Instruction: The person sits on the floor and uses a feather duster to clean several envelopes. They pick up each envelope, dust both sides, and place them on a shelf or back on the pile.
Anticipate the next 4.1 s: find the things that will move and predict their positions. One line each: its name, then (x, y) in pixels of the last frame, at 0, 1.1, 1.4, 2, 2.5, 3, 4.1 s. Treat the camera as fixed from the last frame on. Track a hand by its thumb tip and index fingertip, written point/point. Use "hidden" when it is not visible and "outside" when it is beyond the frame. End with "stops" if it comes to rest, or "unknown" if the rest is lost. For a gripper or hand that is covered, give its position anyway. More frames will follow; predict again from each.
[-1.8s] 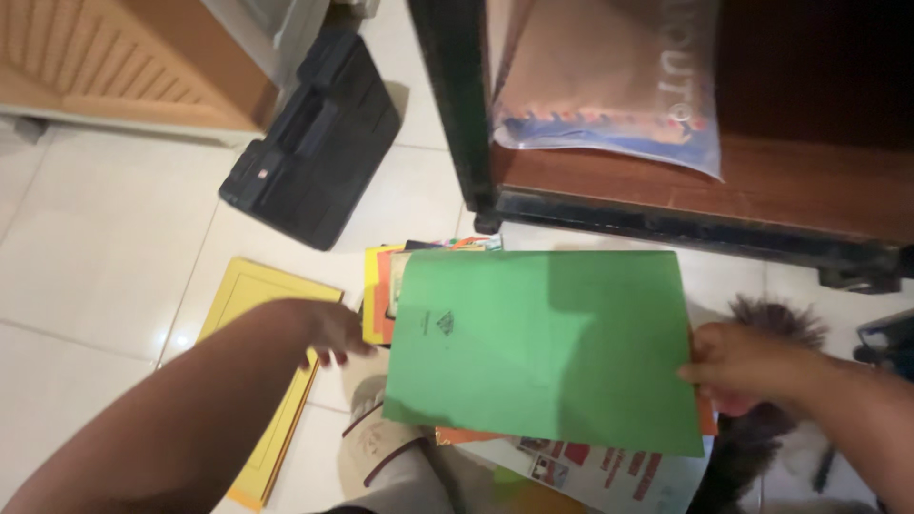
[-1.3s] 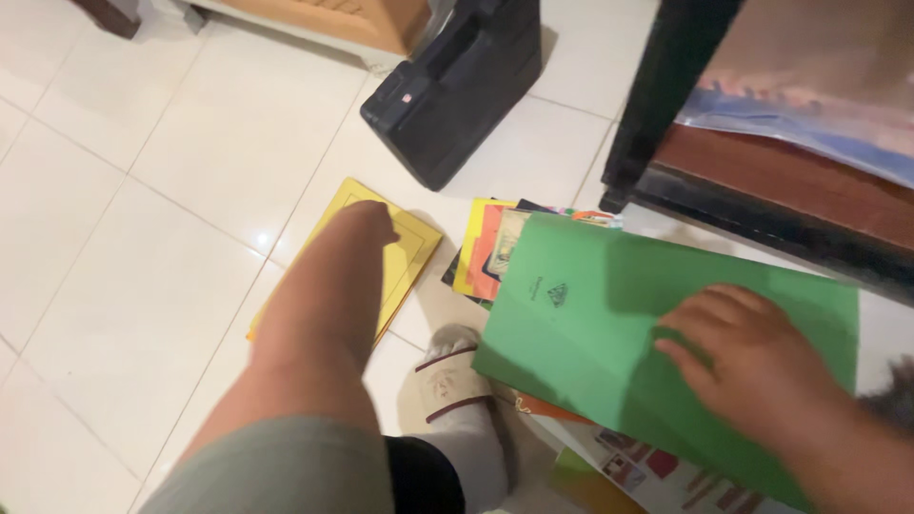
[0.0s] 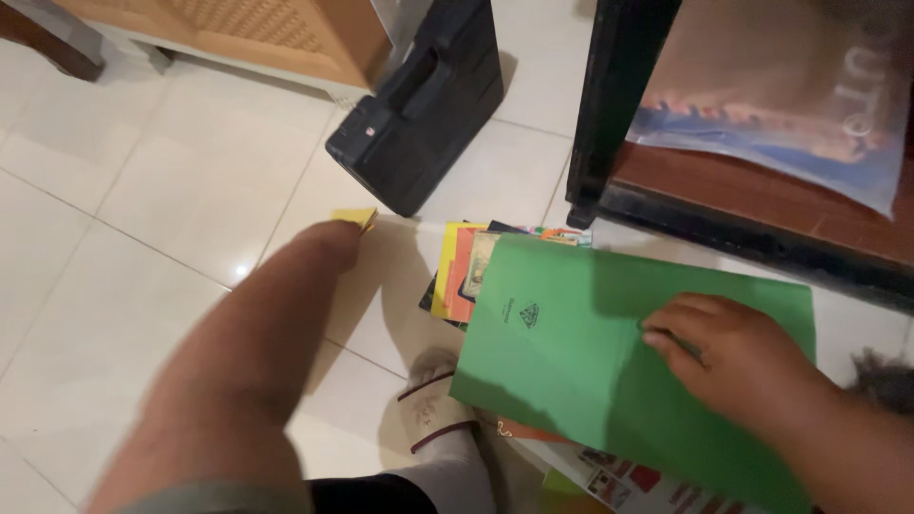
yellow AJP folder: (351, 221) (695, 409) (692, 401) (696, 402) (790, 330) (784, 348) (705, 295)
orange-brown envelope: hidden (513, 360) (511, 423) (685, 475) stops
feather duster: (883, 385) (883, 385) (883, 385) (883, 385) (883, 385) (883, 385) (858, 442)
left hand: (352, 246)/(357, 239) outside (589, 333)/(620, 272) (548, 342)/(563, 255) (563, 267)/(518, 193) (580, 286)/(563, 269) (567, 257)/(587, 253)
right hand: (647, 345)/(647, 325) (830, 397)/(830, 355) (821, 392)/(849, 357) (854, 382)/(882, 385) outside outside (836, 473)/(829, 468)

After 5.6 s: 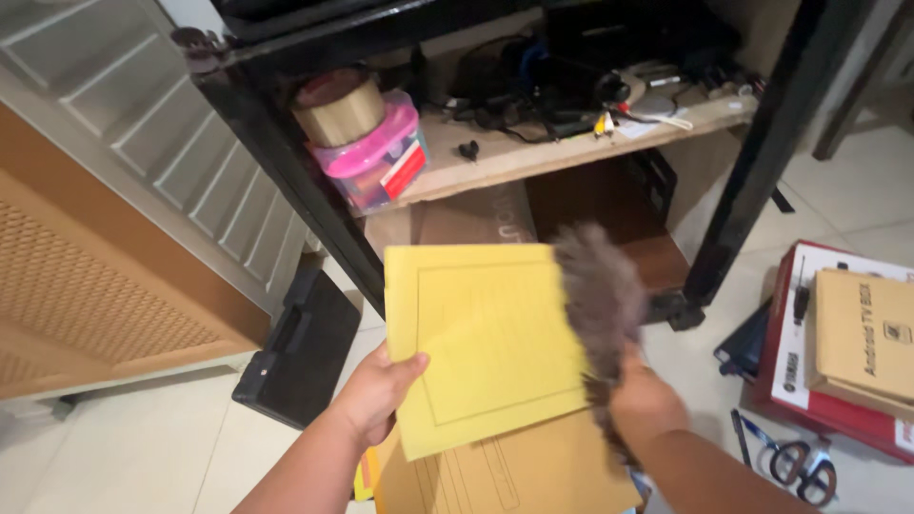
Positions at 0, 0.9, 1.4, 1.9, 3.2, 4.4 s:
yellow AJP folder: (488, 343) (490, 348) (517, 315) (326, 330) (483, 391) (467, 383)
feather duster: (603, 321) (668, 294) (630, 170) (452, 453) (605, 317) (611, 333)
left hand: (425, 358)/(435, 336) (361, 370)/(389, 345) (373, 329)/(336, 321) (346, 314)/(402, 316) (432, 360)/(474, 356) (423, 357)/(468, 350)
right hand: (617, 384)/(617, 344) (682, 295)/(647, 318) (645, 313)/(634, 303) (571, 472)/(531, 427) (624, 334)/(626, 292) (622, 375)/(622, 338)

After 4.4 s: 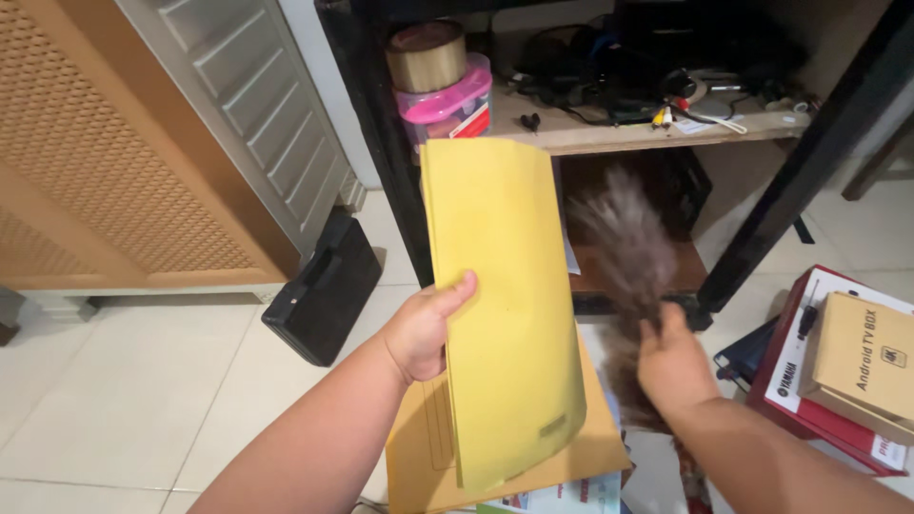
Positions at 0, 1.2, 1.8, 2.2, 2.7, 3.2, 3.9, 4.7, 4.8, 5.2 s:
yellow AJP folder: (504, 307) (543, 292) (565, 239) (581, 228) (601, 223) (577, 252) (558, 233) (552, 246) stops
feather duster: (636, 286) (702, 501) stops
left hand: (472, 276)/(508, 282) (540, 252)/(558, 252) (542, 264)/(562, 206) (501, 234)/(520, 186) (426, 188)/(506, 152) (524, 228)/(534, 203) (488, 246)/(481, 224) (492, 255)/(486, 221) stops
right hand: (635, 329)/(640, 299) (524, 343)/(546, 256) (615, 264)/(596, 226) (666, 229)/(651, 183) (757, 194)/(746, 141) (702, 222)/(708, 172) (684, 202)/(685, 173) (666, 212)/(650, 182) (661, 216)/(638, 191) (631, 226)/(624, 189)

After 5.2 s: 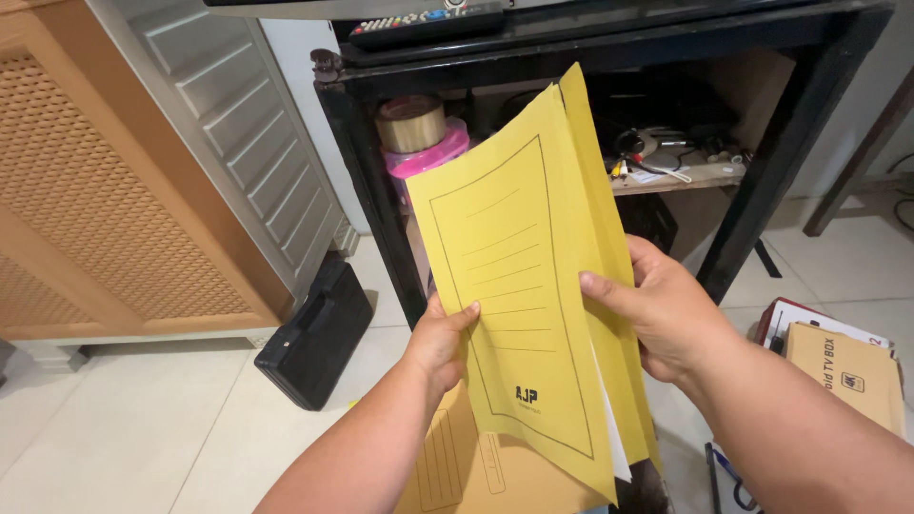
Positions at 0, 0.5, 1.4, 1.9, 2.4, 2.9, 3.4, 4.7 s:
yellow AJP folder: (526, 293) (538, 286) (548, 271) (533, 286) (542, 270) (548, 262) (562, 262) (561, 262)
left hand: (478, 303)/(471, 276) (474, 306)/(438, 262) (549, 321)/(529, 266) (518, 306)/(531, 284) (501, 294)/(533, 283) (513, 305)/(542, 307) (514, 311)/(540, 316) (559, 350)/(536, 272)
right hand: (584, 274)/(581, 244) (610, 263)/(608, 241) (567, 308)/(558, 293) (564, 310)/(544, 305) (584, 299)/(560, 284) (546, 341)/(555, 294) (573, 320)/(567, 284) (570, 316)/(568, 284)

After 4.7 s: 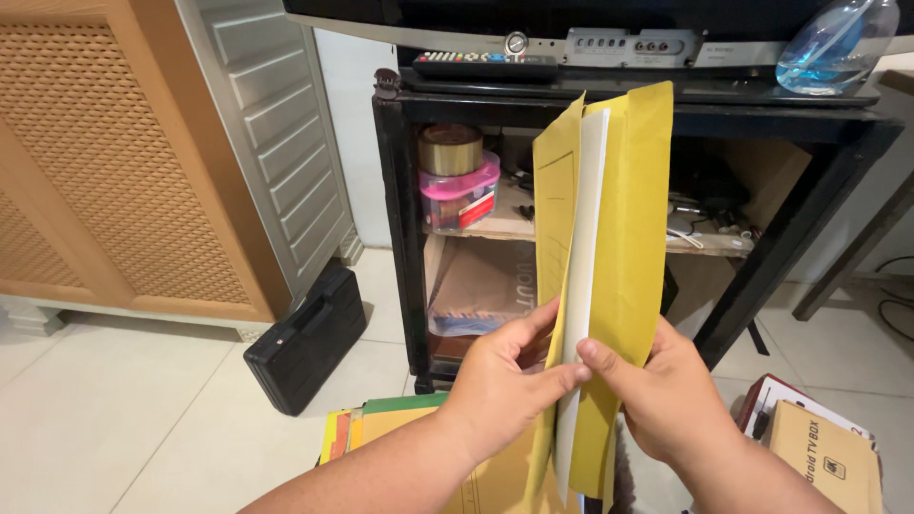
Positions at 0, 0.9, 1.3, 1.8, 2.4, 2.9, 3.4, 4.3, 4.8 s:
left hand: (584, 373)/(567, 298) (579, 373)/(562, 297) (570, 362)/(563, 296) (547, 336)/(567, 309) (567, 359)/(563, 293) (539, 328)/(561, 313) (542, 330)/(565, 310) (545, 346)/(565, 300) (565, 362)/(565, 300)
right hand: (594, 344)/(593, 315) (595, 341)/(588, 311) (607, 335)/(594, 309) (616, 325)/(597, 302) (584, 352)/(583, 312) (605, 338)/(593, 303) (607, 340)/(598, 306) (613, 336)/(602, 301) (606, 341)/(602, 301)

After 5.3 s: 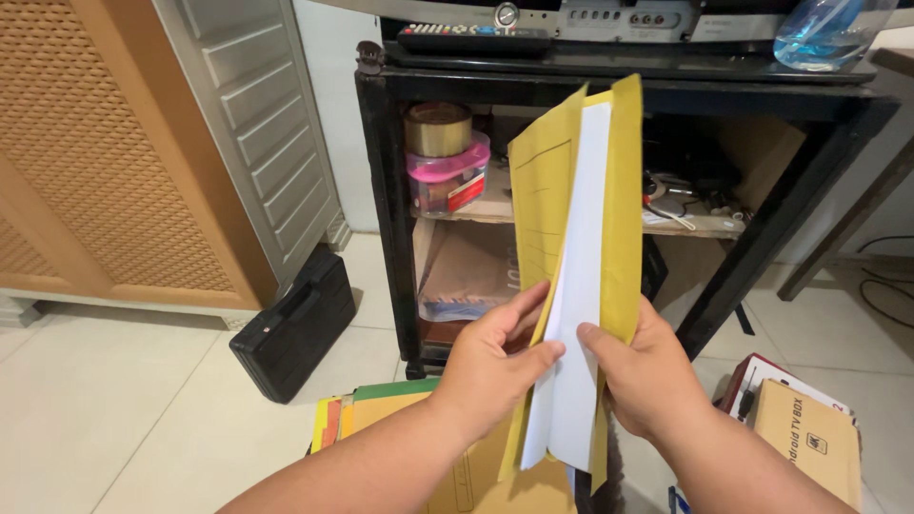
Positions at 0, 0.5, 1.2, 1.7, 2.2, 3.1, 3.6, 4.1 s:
yellow AJP folder: (574, 278) (583, 284) (559, 267) (539, 317) (494, 406) (476, 427) (476, 425) (471, 415)
left hand: (554, 348)/(552, 289) (528, 323)/(539, 291) (560, 350)/(573, 320) (447, 301)/(439, 287) (444, 391)/(447, 388) (469, 352)/(466, 341) (454, 341)/(458, 337) (443, 325)/(437, 307)
right hand: (584, 330)/(585, 293) (601, 323)/(593, 294) (573, 334)/(577, 299) (602, 329)/(590, 299) (552, 370)/(535, 388) (533, 386)/(517, 411) (541, 379)/(525, 407) (526, 433)/(529, 423)

